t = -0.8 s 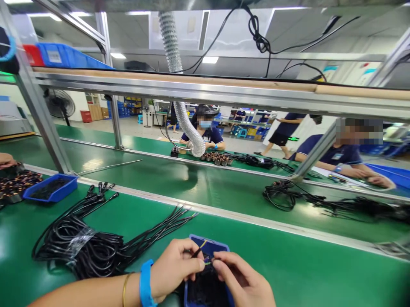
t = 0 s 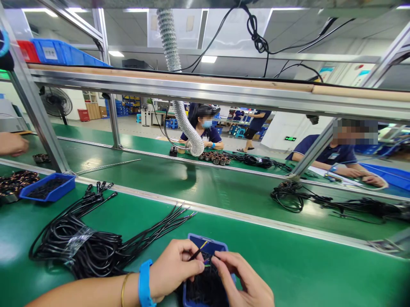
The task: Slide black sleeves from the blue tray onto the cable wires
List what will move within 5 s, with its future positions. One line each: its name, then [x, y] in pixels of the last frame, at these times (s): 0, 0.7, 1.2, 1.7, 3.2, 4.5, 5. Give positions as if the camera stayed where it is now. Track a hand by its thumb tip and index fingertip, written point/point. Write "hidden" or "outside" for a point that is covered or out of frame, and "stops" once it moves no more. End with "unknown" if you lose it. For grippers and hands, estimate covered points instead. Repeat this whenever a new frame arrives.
left hand: [206, 269]/[201, 266] [206, 264]/[199, 260] [208, 263]/[198, 259] [206, 263]/[199, 261] [203, 266]/[197, 264] [196, 276]/[200, 260] [204, 275]/[197, 258]
right hand: [218, 261]/[215, 258] [213, 259]/[213, 255] [215, 256]/[215, 258] [208, 256]/[206, 259] [204, 264]/[201, 271] [209, 267]/[208, 272] [211, 274]/[206, 271]

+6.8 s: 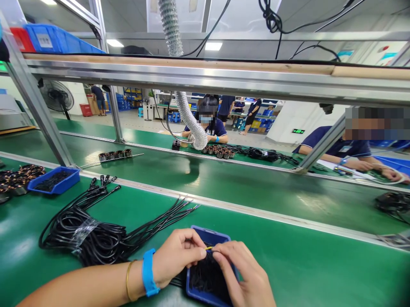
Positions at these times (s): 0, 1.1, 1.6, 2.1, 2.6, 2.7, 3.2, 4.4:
bunch of black cables: [202, 250] [203, 252] [204, 254] [206, 257] [204, 255] [203, 252] [205, 256] [206, 261]
left hand: [208, 255]/[203, 250] [208, 257]/[203, 253] [213, 257]/[206, 255] [214, 261]/[206, 259] [214, 259]/[207, 256] [213, 256]/[210, 247] [212, 259]/[206, 259] [213, 266]/[209, 266]
right hand: [217, 253]/[211, 252] [220, 250]/[216, 246] [217, 249]/[215, 241] [222, 246]/[224, 240] [219, 248]/[214, 242] [222, 246]/[213, 238] [202, 258]/[200, 260] [220, 254]/[220, 263]

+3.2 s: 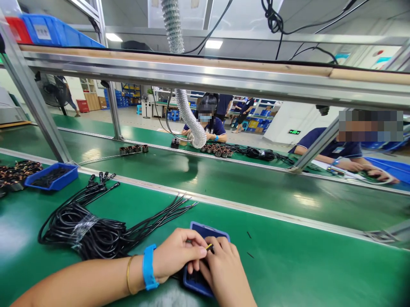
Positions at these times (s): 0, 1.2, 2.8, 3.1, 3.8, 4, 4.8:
bunch of black cables: [204, 250] [205, 254] [174, 278] stops
bunch of black cables: hidden hidden [179, 206] [168, 214] [209, 235] [205, 236] [199, 232]
left hand: [211, 252]/[205, 253] [211, 259]/[207, 259] [178, 233]/[178, 226] [159, 228]/[162, 220] [219, 244]/[209, 242] [220, 249]/[210, 244] [214, 242]/[210, 246]
right hand: [200, 252]/[198, 254] [219, 248]/[219, 256] [213, 300]/outside unknown

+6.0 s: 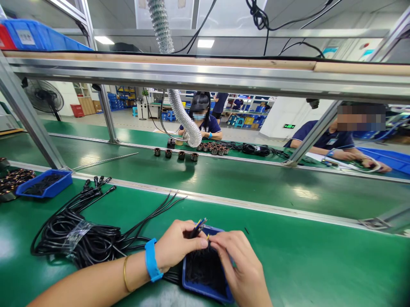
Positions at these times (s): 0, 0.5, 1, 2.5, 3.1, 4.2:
bunch of black cables: [195, 232] [198, 240] [194, 229] [202, 235] [192, 231] [193, 232]
left hand: [211, 246]/[207, 247] [213, 257]/[206, 257] [206, 241]/[206, 240] [212, 242]/[205, 243] [207, 244]/[202, 244] [209, 244]/[203, 248]
right hand: [218, 244]/[211, 242] [219, 240]/[213, 236] [214, 243]/[208, 242] [201, 252]/[200, 256] [225, 242]/[220, 244] [218, 245]/[215, 248]

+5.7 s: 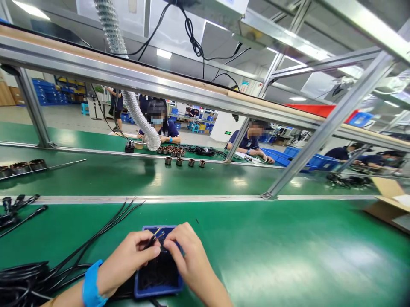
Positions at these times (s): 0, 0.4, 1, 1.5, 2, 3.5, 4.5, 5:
left hand: [165, 249]/[155, 254] [159, 244]/[157, 244] [160, 253]/[152, 245] [157, 231]/[154, 237] [159, 240]/[156, 243] [162, 245]/[158, 247] stops
right hand: [167, 241]/[163, 249] [164, 247]/[159, 234] [159, 251]/[154, 253] [158, 260]/[154, 259] [162, 244]/[155, 250] [171, 239]/[165, 241] [169, 237]/[162, 240] [166, 242]/[159, 242]

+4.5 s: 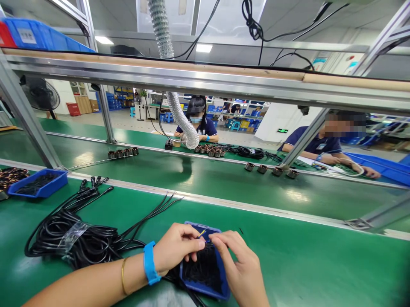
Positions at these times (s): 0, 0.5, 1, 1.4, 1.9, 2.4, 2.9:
bunch of black cables: [197, 238] [196, 237] [192, 236] [206, 284] [194, 233] [198, 234] [198, 238]
left hand: [210, 244]/[204, 249] [207, 242]/[204, 247] [207, 249]/[201, 240] [218, 303]/[214, 303] [202, 232]/[205, 239] [206, 236]/[206, 238] [203, 241]/[200, 244]
right hand: [217, 239]/[209, 239] [213, 243]/[205, 240] [210, 247]/[205, 248] [201, 257]/[203, 260] [204, 247]/[198, 242] [205, 243]/[196, 244] [216, 243]/[208, 238]

